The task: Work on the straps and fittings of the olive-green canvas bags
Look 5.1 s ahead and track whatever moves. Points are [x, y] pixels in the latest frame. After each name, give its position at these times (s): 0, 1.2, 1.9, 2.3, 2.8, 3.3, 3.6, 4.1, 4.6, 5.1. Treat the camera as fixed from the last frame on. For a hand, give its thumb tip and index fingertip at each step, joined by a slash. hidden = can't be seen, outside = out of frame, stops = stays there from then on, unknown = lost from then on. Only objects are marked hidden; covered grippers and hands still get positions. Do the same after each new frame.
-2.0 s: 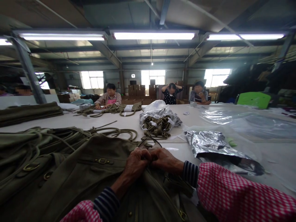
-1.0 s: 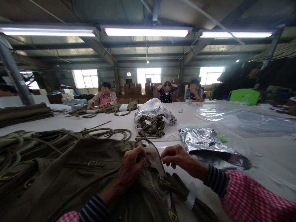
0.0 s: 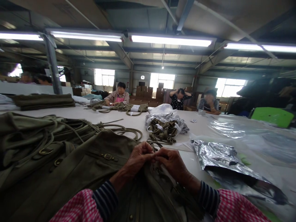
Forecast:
olive-green canvas bag: [113, 178] [113, 176] [111, 178] [111, 178] [112, 178] [113, 177] [117, 174] [126, 180] [126, 179] [120, 182]
folded olive strap with white band: [203, 214] [203, 214] [203, 214] [203, 214] [203, 214] [203, 214] [203, 214] outside hidden hidden
left hand: [157, 156]/[151, 152] [157, 153]/[156, 158] [159, 155]/[155, 157] [157, 156]/[155, 158] [156, 156]/[155, 159] [156, 156]/[154, 160] [157, 163]/[163, 165] [147, 187]/[160, 197] [152, 167]/[159, 179] [148, 166]/[154, 175]
right hand: [155, 158]/[154, 159] [158, 154]/[157, 149] [157, 155]/[160, 157] [157, 155]/[159, 157] [157, 157]/[159, 158] [155, 155]/[158, 159] [176, 163]/[175, 163] [196, 198]/[185, 184] [154, 169]/[153, 161] [149, 177]/[148, 175]

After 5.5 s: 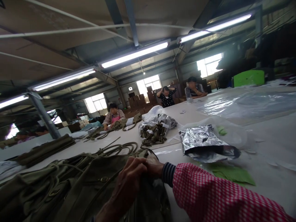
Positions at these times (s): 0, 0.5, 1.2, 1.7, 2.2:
olive-green canvas bag: [113, 191] [115, 187] [117, 176] [116, 179] [119, 185]
left hand: [140, 169]/[147, 171] [150, 172]/[151, 174] [148, 132]/[148, 137] [147, 137]/[146, 139] [145, 143]/[142, 144]
right hand: [142, 175]/[141, 173] [156, 151]/[157, 151] [152, 139]/[149, 136] [151, 140]/[150, 142] [165, 169]/[164, 169]

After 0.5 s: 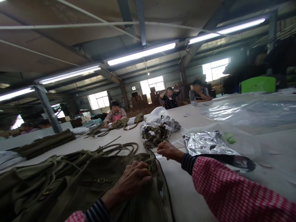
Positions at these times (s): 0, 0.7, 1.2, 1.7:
olive-green canvas bag: [113, 192] [116, 178] [114, 182] [117, 189]
left hand: [151, 179]/[152, 180] [151, 134]/[151, 139] [149, 139]/[148, 141] [146, 145]/[144, 146]
right hand: [159, 155]/[160, 155] [154, 141]/[152, 139] [154, 143]/[152, 145] [168, 177]/[167, 176]

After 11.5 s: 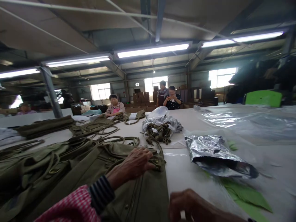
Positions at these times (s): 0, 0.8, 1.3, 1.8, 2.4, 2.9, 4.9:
olive-green canvas bag: [123, 185] [120, 163] [122, 164] [123, 167] [125, 168] [119, 179] [133, 172]
left hand: [152, 165]/[151, 161] [158, 140]/[156, 141] [157, 136]/[156, 140] [153, 140]/[151, 141] [163, 153]/[165, 153] [159, 156]/[158, 156] [159, 206]/[173, 209]
right hand: [174, 204]/[176, 208] [160, 142]/[156, 138] [159, 138]/[160, 139] [169, 154]/[169, 156] [171, 152]/[168, 151] [164, 159]/[163, 157] outside

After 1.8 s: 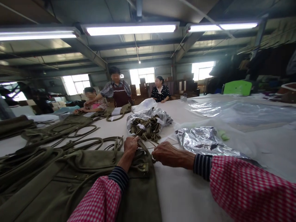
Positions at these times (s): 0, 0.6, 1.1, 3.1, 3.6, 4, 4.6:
olive-green canvas bag: [97, 185] [96, 192] [85, 212] [99, 210] [87, 216] [85, 217] outside
left hand: [140, 139]/[137, 140] [152, 156]/[154, 156] [147, 161]/[145, 161] outside outside outside [139, 216]/outside
right hand: [159, 156]/[159, 159] [161, 153]/[157, 152] [153, 164]/[152, 161] unknown

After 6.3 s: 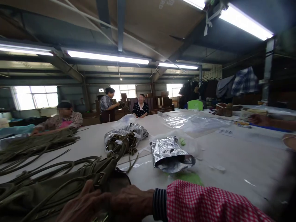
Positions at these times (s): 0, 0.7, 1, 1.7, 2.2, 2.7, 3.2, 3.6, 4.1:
olive-green canvas bag: [65, 197] [74, 198] [69, 204] [63, 209] [66, 208] [70, 210] [67, 210] outside outside
silver foil pouch: [170, 154] [167, 145] [168, 132] [178, 181] [175, 167] [172, 159] [164, 151] [161, 153] [166, 154]
right hand: outside/[119, 218] [173, 137]/[167, 136] [175, 122]/[170, 122] [179, 175]/[157, 168] [171, 161]/[161, 161] [169, 155]/[160, 151] [163, 154]/[157, 152] [159, 159]/[158, 161] [117, 200]/[114, 201]

